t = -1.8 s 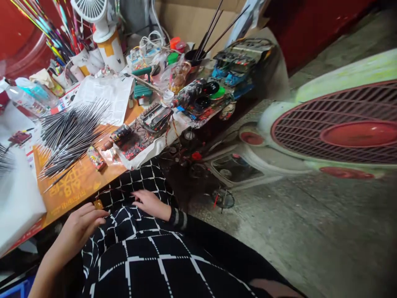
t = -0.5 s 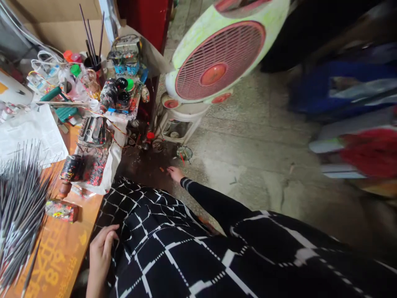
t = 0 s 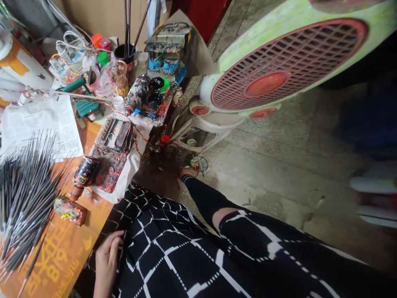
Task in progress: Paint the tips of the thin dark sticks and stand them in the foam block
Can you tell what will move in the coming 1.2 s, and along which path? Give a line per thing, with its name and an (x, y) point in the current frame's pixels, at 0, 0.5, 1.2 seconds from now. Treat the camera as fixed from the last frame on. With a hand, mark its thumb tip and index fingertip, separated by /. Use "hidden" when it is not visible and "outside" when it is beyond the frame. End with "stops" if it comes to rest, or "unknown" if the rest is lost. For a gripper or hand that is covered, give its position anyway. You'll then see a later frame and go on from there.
left hand: (117, 238)/(121, 233) (117, 266)/(118, 249) outside

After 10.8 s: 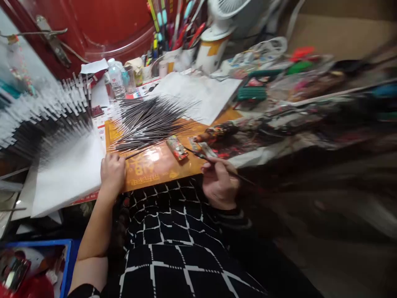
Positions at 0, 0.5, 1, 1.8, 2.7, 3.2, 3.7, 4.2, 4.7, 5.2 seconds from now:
thin dark paintbrush: (217, 166) (230, 157) (234, 167) (194, 148) (195, 159) (189, 177) (189, 177) (189, 176) stops
thin dark stick: (136, 154) (134, 149) (148, 151) (150, 152) stops
left hand: (122, 162)/(123, 162) (125, 157)/(123, 160) (133, 160)/(134, 156) (134, 159)/(134, 156) (136, 160)/(137, 158) stops
right hand: (215, 162)/(210, 161) (232, 154)/(218, 152) (231, 164)/(219, 159) (186, 152)/(186, 137) (188, 165)/(188, 153) (184, 176)/(182, 166) (184, 175)/(181, 165) (184, 173)/(184, 163) (185, 174)/(183, 164) (184, 175)/(182, 164)

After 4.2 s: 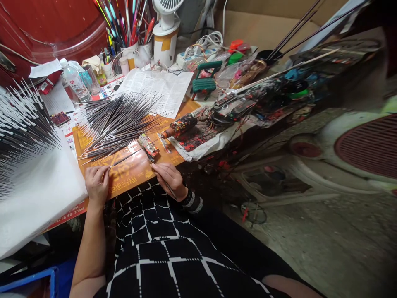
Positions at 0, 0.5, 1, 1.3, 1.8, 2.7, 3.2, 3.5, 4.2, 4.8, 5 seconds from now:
thin dark paintbrush: (161, 176) (159, 173) (159, 175) (162, 176) (133, 192) (132, 192) (131, 192) (133, 196) (137, 200) (136, 198) (135, 197)
left hand: (109, 169)/(110, 167) (108, 169)/(109, 166) (109, 169)/(110, 166) (109, 169)/(110, 167) (110, 171)/(112, 170) (110, 172)/(112, 171) (110, 172)/(112, 171) (109, 174)/(112, 172) outside (2, 135)/(4, 131) (31, 160)/(33, 153)
right hand: (157, 174)/(153, 165) (158, 175)/(152, 166) (157, 175)/(151, 167) (158, 177)/(153, 168) (133, 195)/(123, 190) (132, 195)/(122, 188) (132, 195)/(122, 189) (136, 198)/(126, 194) (137, 200)/(127, 198) (136, 200)/(126, 198) (137, 198)/(128, 194)

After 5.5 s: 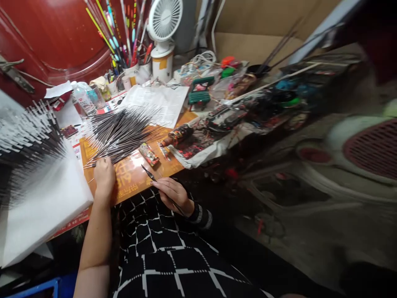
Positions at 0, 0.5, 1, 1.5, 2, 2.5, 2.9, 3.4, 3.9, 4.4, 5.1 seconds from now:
thin dark paintbrush: (161, 187) (176, 180) (165, 167) (159, 157) (160, 156) (160, 155) (161, 154) (162, 155) (164, 184) (161, 182) (162, 181)
thin dark stick: hidden hidden (141, 166) (126, 166) stops
left hand: (108, 164)/(110, 163) (119, 162)/(119, 159) (131, 174)/(135, 169) (111, 179)/(112, 174) (110, 180)/(111, 175) (109, 180)/(111, 175) (111, 179)/(113, 175) stops
right hand: (160, 191)/(153, 183) (172, 182)/(169, 172) (161, 171)/(159, 159) (153, 164)/(153, 147) (153, 163)/(154, 147) (153, 163)/(153, 146) (155, 163)/(155, 146) (157, 163)/(158, 147) (160, 182)/(154, 174) (159, 183)/(151, 175) (159, 182)/(152, 172)

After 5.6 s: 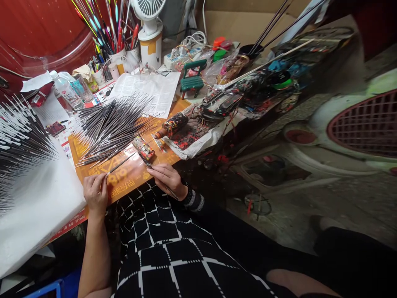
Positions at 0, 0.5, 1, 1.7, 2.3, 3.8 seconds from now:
thin dark paintbrush: (158, 175) (156, 176) (159, 177) (238, 168) outside hidden
right hand: (155, 178)/(147, 170) (154, 177)/(145, 171) (156, 178)/(149, 170) (219, 157)/(208, 150) (381, 44)/(338, 63) unknown

